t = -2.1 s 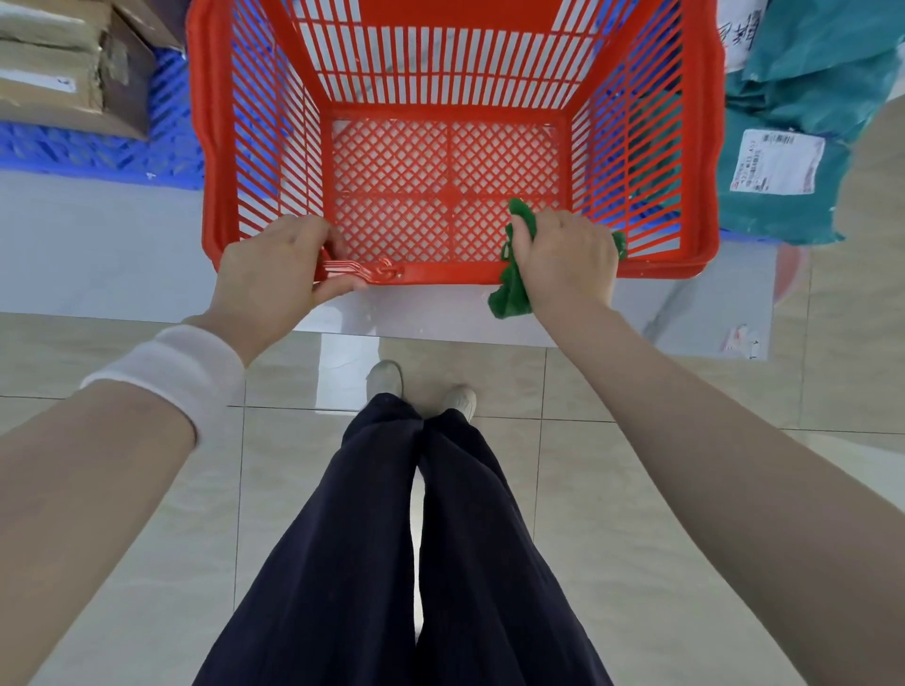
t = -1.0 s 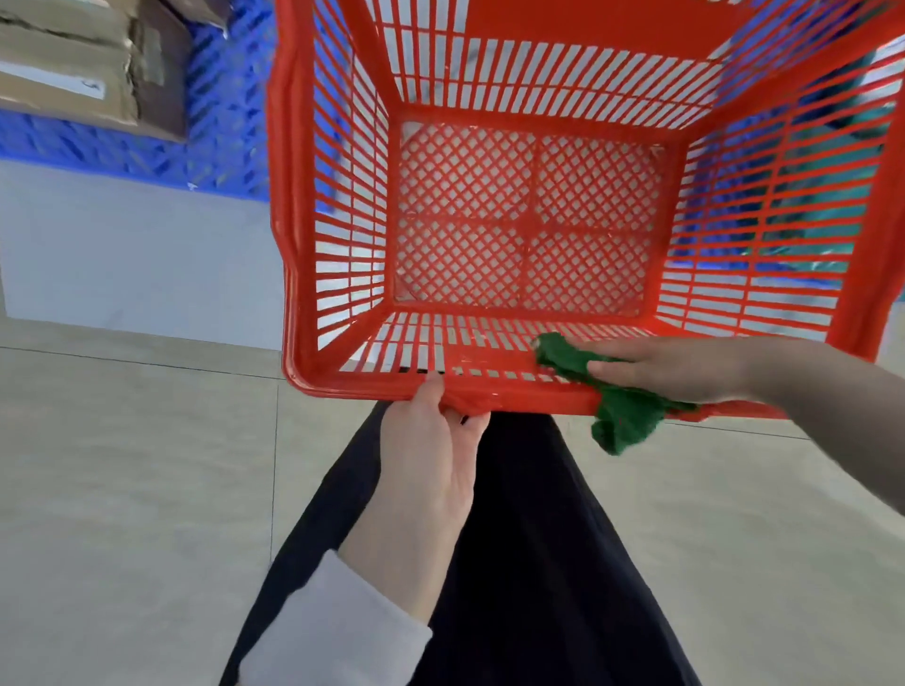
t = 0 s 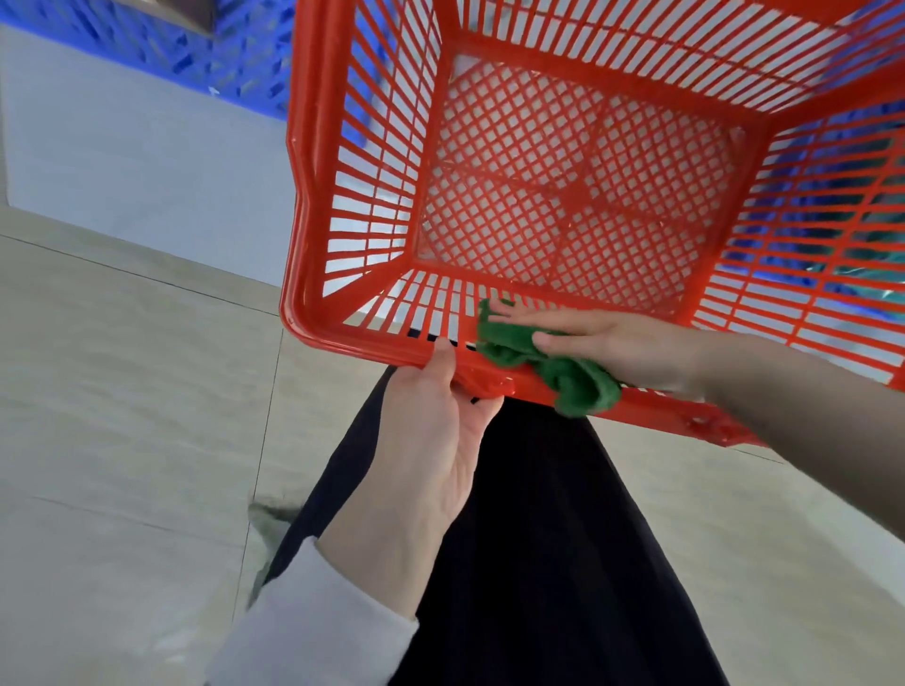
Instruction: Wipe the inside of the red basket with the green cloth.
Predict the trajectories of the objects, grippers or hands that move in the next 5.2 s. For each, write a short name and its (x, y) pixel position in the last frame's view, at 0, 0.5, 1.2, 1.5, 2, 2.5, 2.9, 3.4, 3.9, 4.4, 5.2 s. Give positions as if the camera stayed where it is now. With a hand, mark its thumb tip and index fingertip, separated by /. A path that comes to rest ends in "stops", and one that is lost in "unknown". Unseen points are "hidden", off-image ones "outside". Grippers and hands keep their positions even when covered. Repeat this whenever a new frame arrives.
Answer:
red plastic basket: (583, 181) (567, 185) (609, 186) (639, 187) (665, 192) (672, 196) (668, 197) (620, 188) (596, 213) (591, 214) (636, 193)
green cloth: (546, 361) (535, 382) (549, 330) (610, 384) (631, 374) (621, 343) (647, 375) (722, 286) (690, 300) (524, 294) (659, 302)
left hand: (456, 330)/(465, 296) (447, 331)/(471, 303) (453, 331)/(460, 304) (452, 331)/(461, 302) (466, 329)/(469, 306) (513, 345)/(510, 338) (614, 391)/(607, 378) (869, 438)/(793, 427) (512, 235)/(563, 150) (504, 209)/(564, 145) (599, 223)/(597, 188)
right hand: (521, 343)/(478, 318) (502, 359)/(452, 336) (538, 340)/(518, 313) (593, 366)/(555, 336) (639, 368)/(610, 339) (630, 353)/(605, 330) (656, 375)/(645, 360) (749, 280)/(733, 242) (657, 308)/(653, 299) (547, 301)/(516, 274) (676, 278)/(651, 262)

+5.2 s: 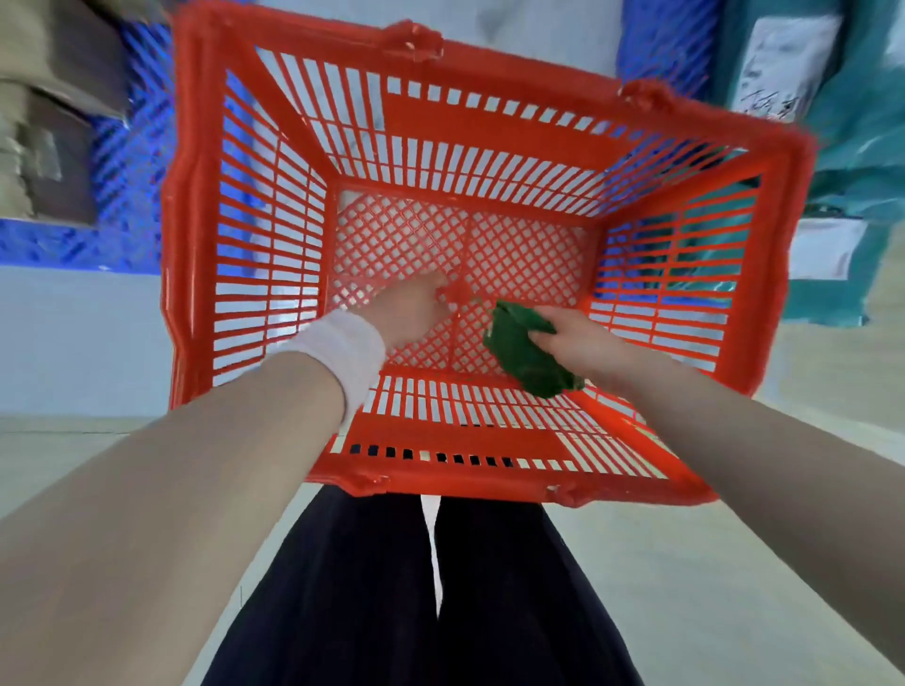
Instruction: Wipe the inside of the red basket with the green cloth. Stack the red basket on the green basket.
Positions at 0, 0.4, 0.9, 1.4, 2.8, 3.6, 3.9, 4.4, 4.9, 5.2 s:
red plastic basket: (464, 276) (472, 318) (472, 318) (472, 318) (487, 309) outside outside hidden hidden hidden
green cloth: (526, 349) (578, 329) (680, 331) (621, 337) (758, 332) (392, 559) outside hidden hidden hidden
left hand: (454, 300)/(450, 270) (504, 267)/(499, 287) (639, 315)/(652, 304) (603, 252)/(657, 276) (136, 228)/(185, 271) outside outside unknown
right hand: (530, 327)/(512, 317) (607, 319)/(583, 277) (736, 308)/(770, 243) (628, 289)/(606, 271) (776, 297)/(731, 315) (347, 555)/(377, 500) outside unknown

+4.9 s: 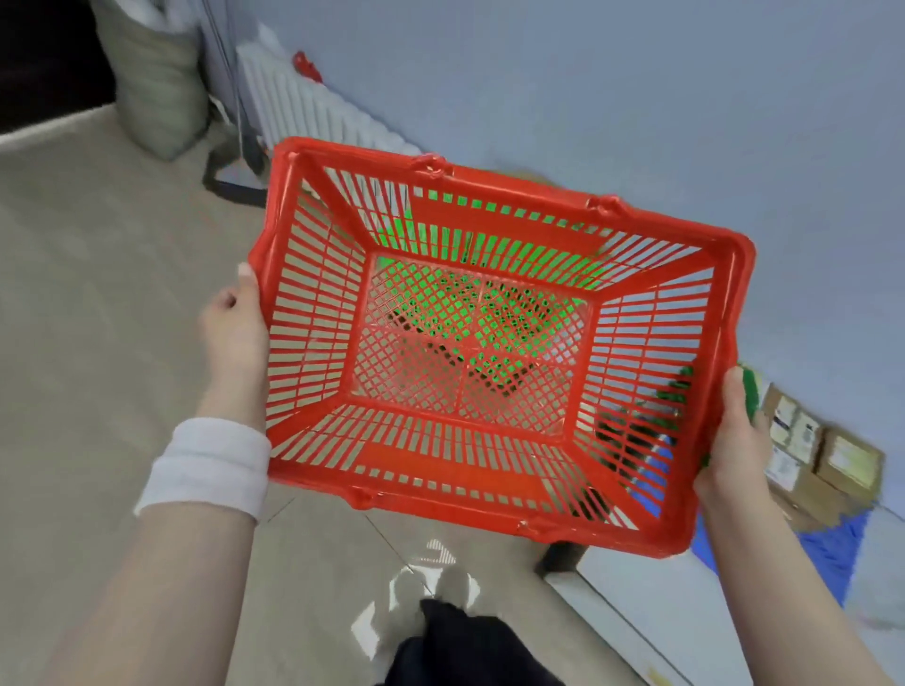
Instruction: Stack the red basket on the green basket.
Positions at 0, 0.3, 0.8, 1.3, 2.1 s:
red plastic basket: (481, 347) (495, 234) (495, 191) (485, 208) (486, 247)
green cloth: (744, 396) (715, 302) (656, 250) (613, 260) (603, 298)
left hand: (245, 260)/(277, 290) (316, 129)/(335, 164) (379, 103)/(383, 138) (406, 139)/(406, 166) (421, 192)/(420, 207)
right hand: (744, 368)/(711, 377) (716, 276)/(699, 297) (648, 232)/(647, 244) (609, 243)/(606, 267) (590, 286)/(605, 308)

